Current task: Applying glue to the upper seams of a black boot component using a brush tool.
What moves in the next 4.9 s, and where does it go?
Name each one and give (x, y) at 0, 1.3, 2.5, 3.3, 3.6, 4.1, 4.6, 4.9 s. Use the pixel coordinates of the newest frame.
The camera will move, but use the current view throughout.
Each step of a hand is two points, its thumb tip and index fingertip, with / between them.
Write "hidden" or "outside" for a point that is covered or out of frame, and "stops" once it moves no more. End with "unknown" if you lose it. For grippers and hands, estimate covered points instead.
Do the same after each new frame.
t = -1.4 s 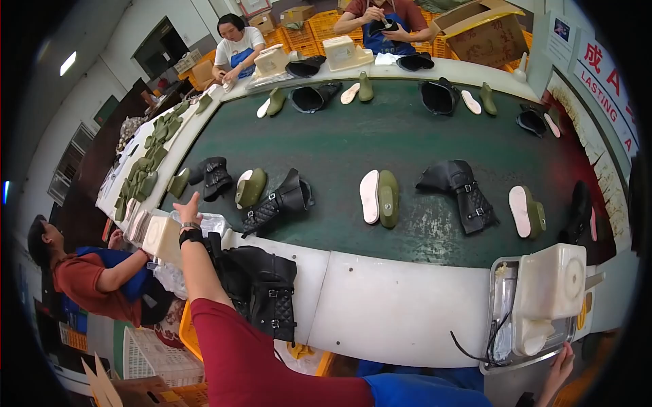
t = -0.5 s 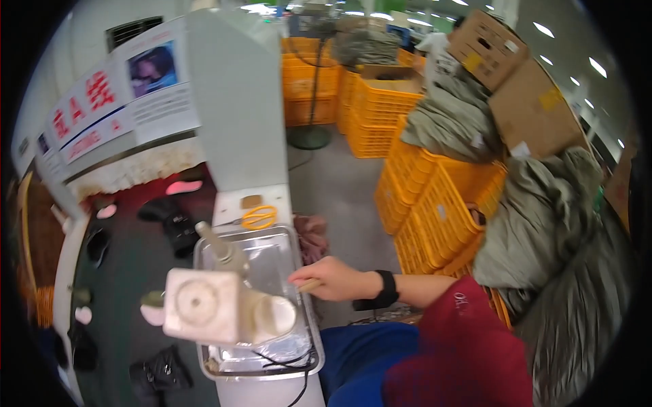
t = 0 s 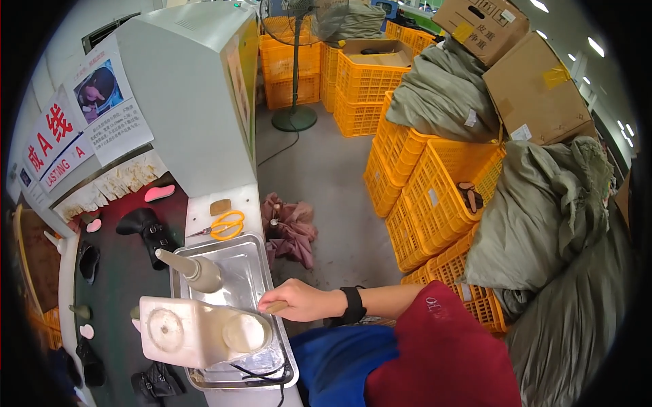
wooden-handled glue brush: (275, 306) (262, 308) hidden (266, 393) (258, 401) outside outside outside
right hand: (268, 311)/(262, 307) (245, 323)/(254, 325) (234, 344)/(232, 335) outside/(248, 399) outside/(262, 406) outside outside outside

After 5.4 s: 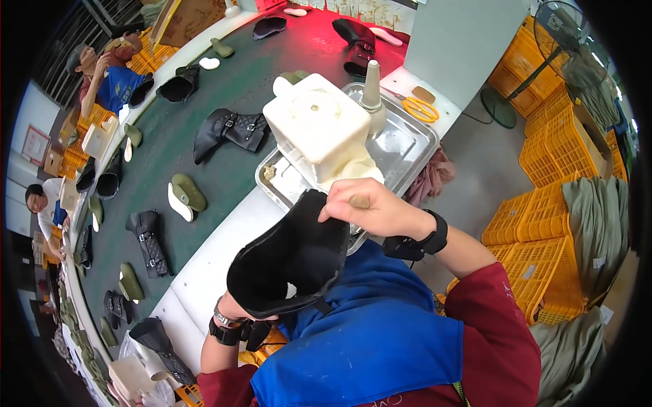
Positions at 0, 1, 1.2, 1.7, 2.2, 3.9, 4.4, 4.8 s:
black quilted boot upper: (288, 259) (247, 245) (279, 258) (314, 260) (308, 268) (293, 239) (261, 228) (261, 230)
wooden-handled glue brush: (359, 201) (381, 178) (390, 173) (369, 179) (383, 188) (361, 174) (340, 199) (337, 194)
left hand: (278, 330)/(277, 258) (239, 292)/(249, 245) (260, 303)/(269, 250) (285, 310)/(307, 250) (284, 317)/(296, 257) (297, 283)/(268, 239) (272, 266)/(237, 235) (274, 269)/(241, 240)
right hand: (329, 210)/(322, 217) (371, 182)/(382, 186) (380, 180)/(390, 184) (361, 182)/(355, 178) (366, 196)/(362, 190) (347, 177)/(343, 180) (326, 207)/(324, 207) (322, 200)/(320, 203)

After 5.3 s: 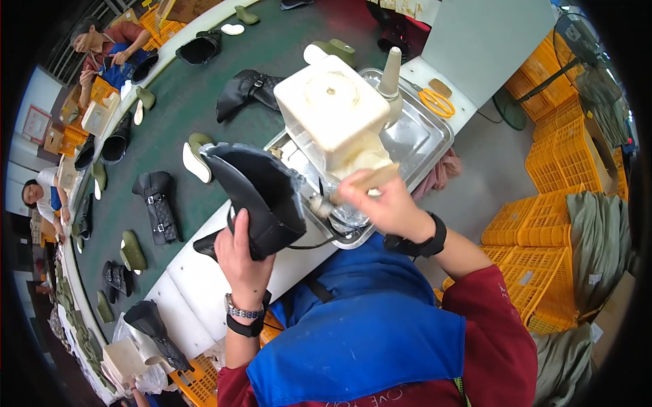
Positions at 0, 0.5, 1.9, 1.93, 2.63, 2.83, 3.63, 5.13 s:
black quilted boot upper: (257, 201) (216, 221) (195, 267) (195, 265) (224, 196) (249, 178) (249, 198) (285, 270)
wooden-handled glue brush: (357, 186) (367, 209) (401, 143) (402, 142) (431, 144) (403, 155) (354, 192) (411, 138)
left hand: (265, 244)/(241, 212) (243, 255)/(193, 238) (253, 287)/(188, 295) (254, 287)/(188, 294) (267, 234)/(206, 225) (278, 219)/(232, 201) (278, 240)/(226, 216) (230, 286)/(278, 239)
right hand: (345, 193)/(344, 191) (363, 213)/(363, 208) (395, 153)/(398, 155) (395, 153)/(399, 154) (434, 132)/(425, 139) (400, 150)/(388, 156) (336, 200)/(339, 187) (404, 136)/(397, 139)

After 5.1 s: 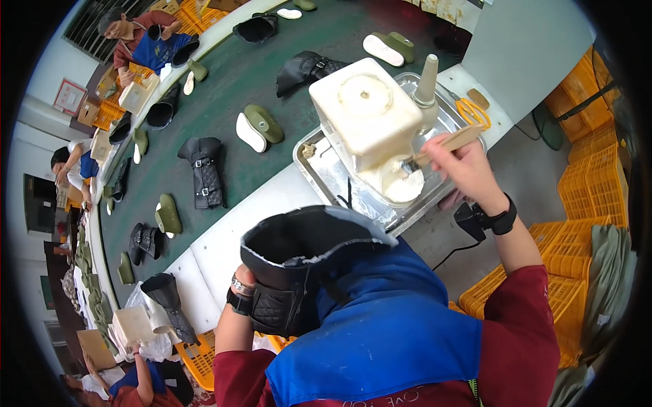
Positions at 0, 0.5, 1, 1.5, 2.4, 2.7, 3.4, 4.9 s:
black quilted boot upper: (301, 265) (285, 260) (253, 307) (253, 300) hidden hidden (256, 286) hidden
wooden-handled glue brush: (440, 150) hidden hidden hidden hidden hidden (437, 172) (444, 191)
left hand: (245, 272)/(299, 233) (250, 269)/(281, 243) (225, 338)/(253, 298) (228, 333)/(257, 293) unknown
right hand: (433, 147)/(426, 149) (420, 183)/(424, 184) (413, 180)/(418, 180) (412, 178)/(415, 180) (415, 174)/(418, 177) (414, 177)/(416, 180) (434, 169)/(435, 169) (397, 214)/(394, 208)

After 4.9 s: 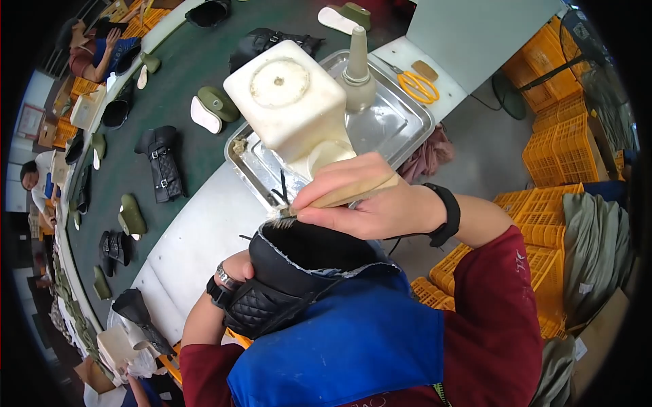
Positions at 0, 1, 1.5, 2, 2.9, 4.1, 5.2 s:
black quilted boot upper: hidden hidden hidden (156, 299) (163, 259) (169, 280) (175, 277)
wooden-handled glue brush: (334, 197) (343, 174) (350, 162) (340, 159) (323, 155) stops
right hand: (308, 217)/(303, 211) (320, 197)/(320, 197) (335, 156)/(345, 159) (337, 166)/(339, 158) (223, 292)/(213, 274) (216, 293)/(203, 280) (219, 288)/(210, 276)

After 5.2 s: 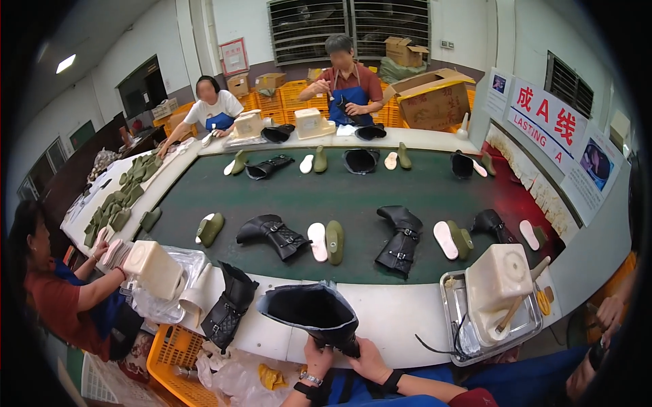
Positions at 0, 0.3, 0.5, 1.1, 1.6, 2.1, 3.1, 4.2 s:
black quilted boot upper: (316, 315) (315, 315) (316, 315) (315, 313) (309, 314) (309, 313) (299, 307) (311, 306)
left hand: (329, 342)/(324, 334) (329, 341)/(323, 334) (329, 341)/(323, 334) (320, 345)/(321, 331) (319, 344)/(319, 332) (320, 344)/(319, 332) (317, 340)/(302, 323) (338, 327)/(328, 315)

